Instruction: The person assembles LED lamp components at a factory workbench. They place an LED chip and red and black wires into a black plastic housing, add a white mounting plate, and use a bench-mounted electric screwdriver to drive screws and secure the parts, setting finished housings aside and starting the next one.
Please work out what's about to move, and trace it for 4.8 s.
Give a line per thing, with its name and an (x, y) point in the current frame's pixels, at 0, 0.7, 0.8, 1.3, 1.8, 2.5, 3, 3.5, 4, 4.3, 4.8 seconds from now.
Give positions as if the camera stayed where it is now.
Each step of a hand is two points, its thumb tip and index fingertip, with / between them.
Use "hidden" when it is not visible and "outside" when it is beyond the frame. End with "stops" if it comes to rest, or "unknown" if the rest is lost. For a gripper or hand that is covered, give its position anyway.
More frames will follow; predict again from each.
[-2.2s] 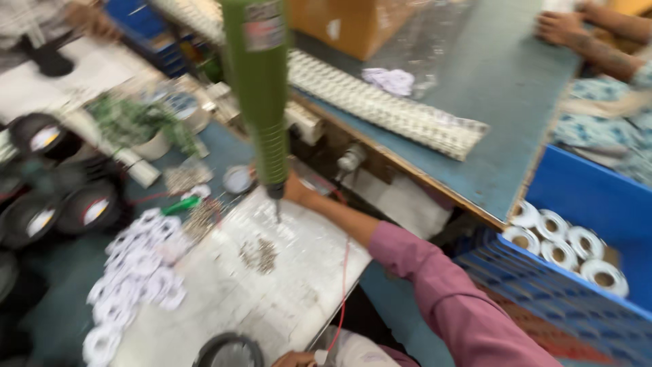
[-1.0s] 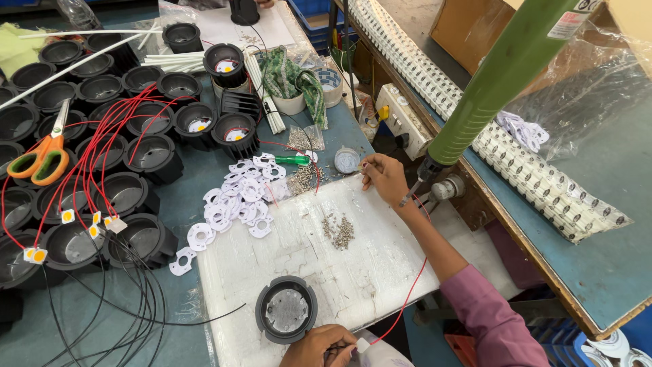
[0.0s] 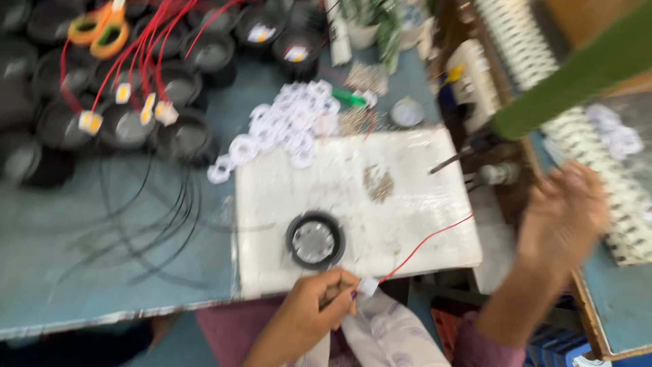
LED chip with red and black wires: (367, 286) (364, 260) (362, 260) (361, 256) (360, 257) (356, 256) (357, 261) (347, 256) (345, 279) (336, 285) (325, 280)
small paste applicator stick: (554, 154) (382, 270) (377, 269) (373, 270) (378, 272) (381, 260) (379, 264) (416, 227) (409, 182) (405, 159) (400, 127)
left hand: (349, 297)/(356, 296) (350, 271)/(356, 273) (350, 270)/(356, 272) (350, 264)/(359, 268) (345, 263)/(358, 268) (343, 264)/(352, 270) (343, 268)/(349, 274) (335, 264)/(343, 269) (331, 282)/(335, 288) (320, 289)/(325, 293) (305, 286)/(316, 274)
right hand: (577, 174)/(574, 172) (395, 279)/(399, 274) (390, 281)/(391, 274) (383, 289)/(381, 275) (398, 288)/(393, 276) (404, 264)/(398, 258) (397, 262)/(391, 260) (441, 231)/(435, 230) (408, 122)/(410, 120) (403, 127)/(405, 114) (366, 284)/(335, 266)

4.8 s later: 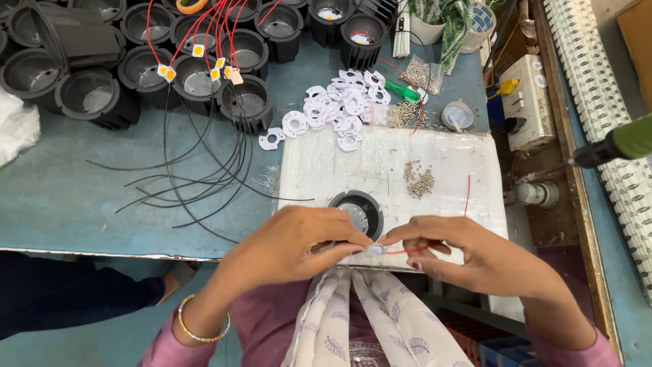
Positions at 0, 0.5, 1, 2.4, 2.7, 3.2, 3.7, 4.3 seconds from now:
LED chip with red and black wires: (375, 250) (354, 220) (345, 220) (344, 220) (344, 220) hidden hidden hidden
white plastic mounting plate: hidden hidden hidden (353, 212) (345, 216) (357, 226) stops
left hand: (354, 252)/(364, 244) (328, 227)/(320, 220) (329, 227)/(323, 220) (300, 221)/(280, 179) (335, 223)/(332, 196) (341, 218)/(343, 216) (342, 216)/(345, 208) (340, 220)/(345, 214)
right hand: (410, 263)/(382, 242) (393, 241)/(359, 223) (375, 238)/(351, 223) (364, 235)/(338, 197) (378, 229)/(365, 198) (373, 266)/(371, 260) (378, 248)/(375, 246) (379, 247)/(376, 245)

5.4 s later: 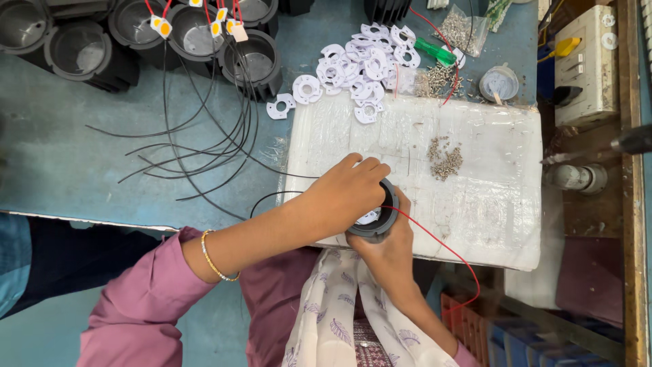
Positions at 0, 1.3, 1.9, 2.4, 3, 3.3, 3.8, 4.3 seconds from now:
white plastic mounting plate: (369, 215) (374, 229) stops
small metal screw: hidden hidden hidden hidden (481, 157) (484, 145) (509, 153) (515, 183)
left hand: (362, 200)/(364, 197) (360, 225)/(371, 212) (357, 223)/(369, 216) (359, 219)/(373, 215) (353, 223)/(367, 212) stops
right hand: (346, 230)/(389, 184) (372, 253)/(382, 189) (445, 177)/(438, 165) (420, 146)/(424, 140) (489, 163)/(485, 158) (491, 150)/(485, 150) (511, 157)/(514, 157) (520, 188)/(526, 185)

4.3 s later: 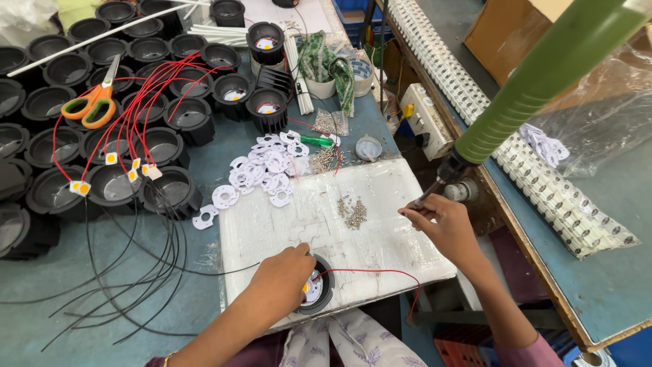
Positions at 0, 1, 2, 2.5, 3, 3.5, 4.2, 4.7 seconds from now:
white plastic mounting plate: (311, 288) (310, 288) (315, 288) (315, 290) hidden hidden (314, 289) (297, 286)
green electric screwdriver: (530, 87) (530, 87) (445, 124) (340, 238) (370, 246) (349, 246) (395, 202) (454, 145)
small metal screw: (400, 211) (390, 211) (376, 214) (302, 282) hidden hidden hidden hidden
left hand: (295, 291)/(303, 276) (295, 291)/(303, 276) (304, 282)/(309, 273) (303, 281)/(311, 275) (308, 282)/(315, 275) (313, 282)/(316, 274) (308, 280)/(311, 272) (308, 340)/(281, 305)
right hand: (404, 214)/(409, 210) (390, 216)/(400, 208) (521, 85)/(473, 98) (461, 204)/(402, 203) (501, 254)/(404, 231) (481, 257)/(380, 233) (459, 178)/(430, 177) (500, 156)/(505, 148)

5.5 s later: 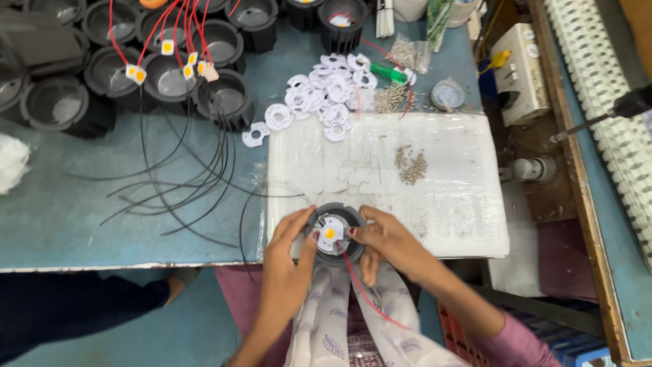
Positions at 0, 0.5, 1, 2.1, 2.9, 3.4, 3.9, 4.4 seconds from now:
left hand: (311, 236)/(312, 211) (327, 241)/(316, 221) (327, 242)/(319, 223) (326, 242)/(326, 223) (330, 244)/(324, 222) (326, 249)/(324, 226) stops
right hand: (353, 232)/(352, 234) (348, 237)/(337, 246) (348, 237)/(335, 244) (344, 242)/(342, 242) (350, 254)/(332, 216) (351, 249)/(327, 217) (352, 252)/(330, 217) (402, 172)/(402, 165)

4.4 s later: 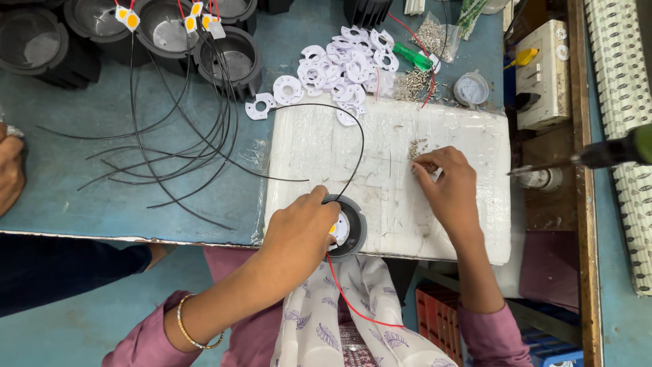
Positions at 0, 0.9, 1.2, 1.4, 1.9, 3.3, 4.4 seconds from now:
green electric screwdriver: (634, 146) (634, 146) (634, 146) (634, 146) (634, 146) (634, 146) (612, 158)
small metal screw: hidden hidden hidden (468, 167) (497, 167) (494, 173) (421, 200)
right hand: (416, 168)/(417, 160) (418, 165)/(422, 163) (428, 165)/(433, 165) (470, 174)/(470, 168) (501, 175)/(499, 166) (491, 175)/(499, 170) outside

